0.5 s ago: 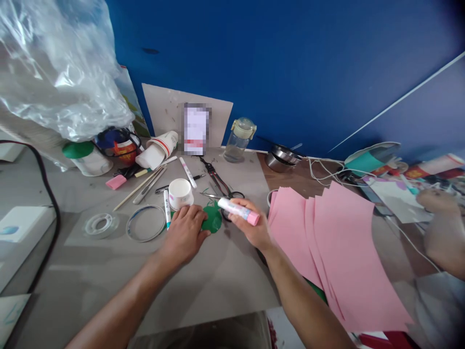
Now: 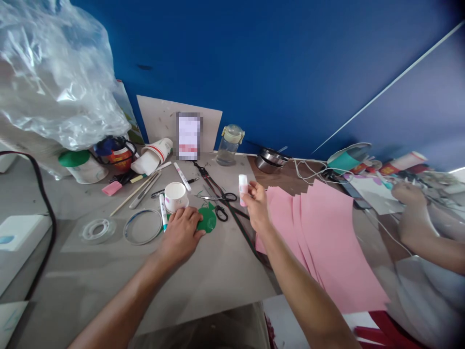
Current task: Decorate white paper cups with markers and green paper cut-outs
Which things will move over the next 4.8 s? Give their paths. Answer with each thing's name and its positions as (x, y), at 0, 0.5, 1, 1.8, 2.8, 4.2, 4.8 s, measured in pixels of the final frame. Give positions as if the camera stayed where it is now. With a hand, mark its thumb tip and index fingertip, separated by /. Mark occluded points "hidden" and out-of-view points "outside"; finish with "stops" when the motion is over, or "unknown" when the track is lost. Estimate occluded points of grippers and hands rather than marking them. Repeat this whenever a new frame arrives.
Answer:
green paper circle cut-out: (207, 218) (207, 218) (206, 218) (207, 218) (210, 207) stops
pink and white glue stick: (243, 190) (235, 178) (221, 166) stops
left hand: (202, 229)/(202, 221) (202, 229)/(203, 222) (202, 230)/(202, 221) (200, 229)/(197, 213) (208, 215)/(201, 222) (202, 215)/(200, 222) (200, 214)/(199, 223)
right hand: (241, 193)/(248, 183) (234, 184)/(238, 175) (233, 186)/(242, 173) (219, 216)/(213, 214) (222, 207)/(227, 217) (221, 207)/(222, 220) (219, 207)/(222, 220)

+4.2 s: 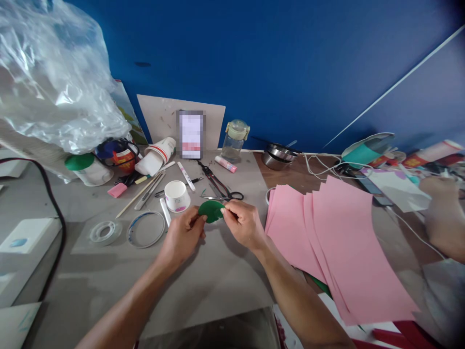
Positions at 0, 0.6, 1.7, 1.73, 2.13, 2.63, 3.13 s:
left hand: (206, 217)/(204, 224) (204, 215)/(203, 225) (213, 214)/(203, 212) (214, 214)/(204, 213) (212, 215)/(208, 220) (208, 210)/(202, 221) (209, 215)/(207, 221)
right hand: (226, 209)/(228, 222) (223, 208)/(227, 222) (219, 207)/(216, 212) (219, 207)/(217, 212) (218, 208)/(218, 215) (209, 217)/(209, 210) (212, 214)/(214, 221)

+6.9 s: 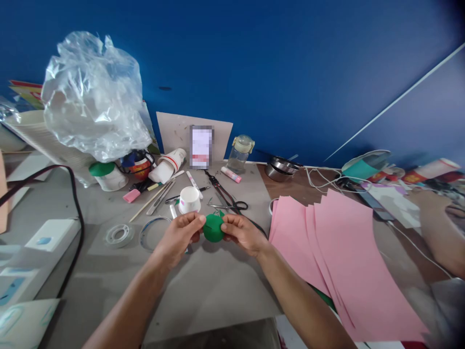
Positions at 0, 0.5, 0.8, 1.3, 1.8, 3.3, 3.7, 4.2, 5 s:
green paper circle cut-out: (214, 228) (208, 219) (204, 217) (197, 203) (188, 209) (196, 228) (199, 226) (209, 218) (213, 215)
left hand: (207, 215)/(202, 228) (204, 212)/(196, 222) (197, 210)/(191, 219) (180, 198)/(182, 210) (200, 219)/(183, 190) (185, 223)/(181, 233) (192, 224)/(186, 233) (207, 219)/(201, 227) (209, 217)/(205, 219)
right hand: (221, 225)/(226, 232) (212, 230)/(216, 204) (203, 232)/(202, 201) (207, 200)/(207, 193) (201, 207)/(203, 197) (207, 221)/(206, 219) (208, 219)/(206, 220) (220, 218)/(223, 231) (219, 213)/(219, 217)

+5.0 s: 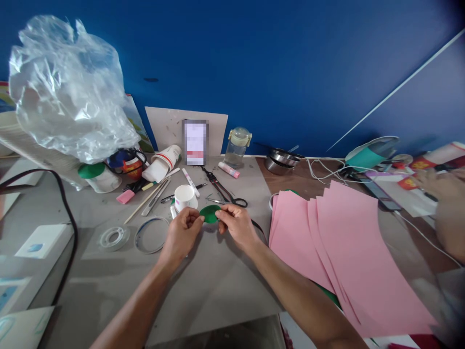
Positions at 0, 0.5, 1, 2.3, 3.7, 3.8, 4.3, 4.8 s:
green paper circle cut-out: (210, 213) (209, 215) (208, 215) (210, 215) (212, 227) (211, 227) (211, 235) (212, 222)
right hand: (215, 211)/(216, 215) (209, 220)/(212, 222) (208, 221)/(211, 225) (210, 219)/(212, 224) (211, 229)/(207, 204) (208, 239)/(205, 208) (212, 224)/(208, 216) (212, 221)/(214, 203)

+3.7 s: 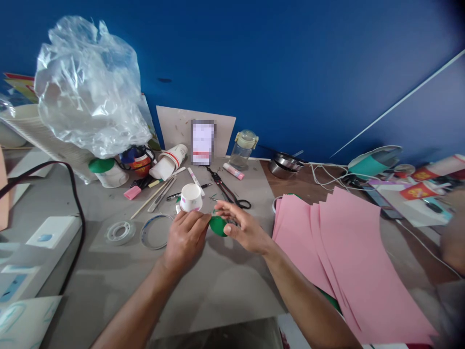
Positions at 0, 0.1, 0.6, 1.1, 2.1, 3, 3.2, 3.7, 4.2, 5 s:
green paper circle cut-out: (218, 226) (217, 225) (217, 233) (218, 221) (211, 219) (213, 223) (214, 222) (214, 220) (213, 221) (201, 210)
left hand: (206, 222)/(213, 218) (204, 222)/(212, 218) (207, 225)/(216, 221) (217, 217)/(211, 227) (209, 216)/(203, 221) (217, 224)/(211, 226) (216, 219)/(211, 224) (217, 219)/(214, 220) (217, 221)/(213, 223) (200, 211)/(199, 210)
right hand: (219, 228)/(214, 203) (215, 237)/(212, 207) (219, 222)/(214, 215) (219, 219)/(221, 203) (212, 226)/(216, 202) (215, 221)/(220, 209) (216, 221)/(223, 210) (217, 219)/(228, 211) (215, 220)/(224, 213) (202, 220)/(199, 198)

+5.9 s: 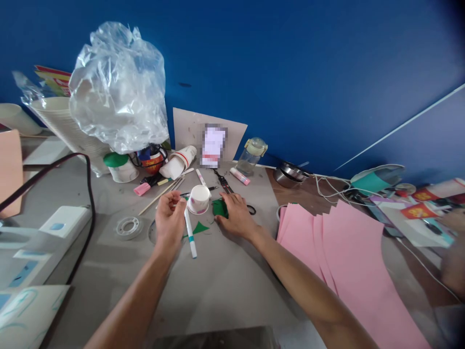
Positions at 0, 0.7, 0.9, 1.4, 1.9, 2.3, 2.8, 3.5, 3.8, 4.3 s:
pink and white glue stick: (240, 176) (239, 175) (239, 175) (251, 176) (225, 183) (225, 185) (226, 190) (196, 190) (194, 177) (215, 179)
left hand: (185, 197)/(180, 194) (193, 208)/(189, 194) (202, 210)/(192, 194) (204, 208)/(194, 191) (205, 209)/(197, 193) stops
right hand: (216, 216)/(218, 195) (244, 182)/(246, 177) (244, 181)/(245, 179) (260, 170)/(257, 175) (231, 182)/(228, 178) (230, 184)/(227, 180) (229, 188)/(225, 187) (190, 192)/(192, 189) (190, 174)/(196, 179) (211, 173)/(217, 180)

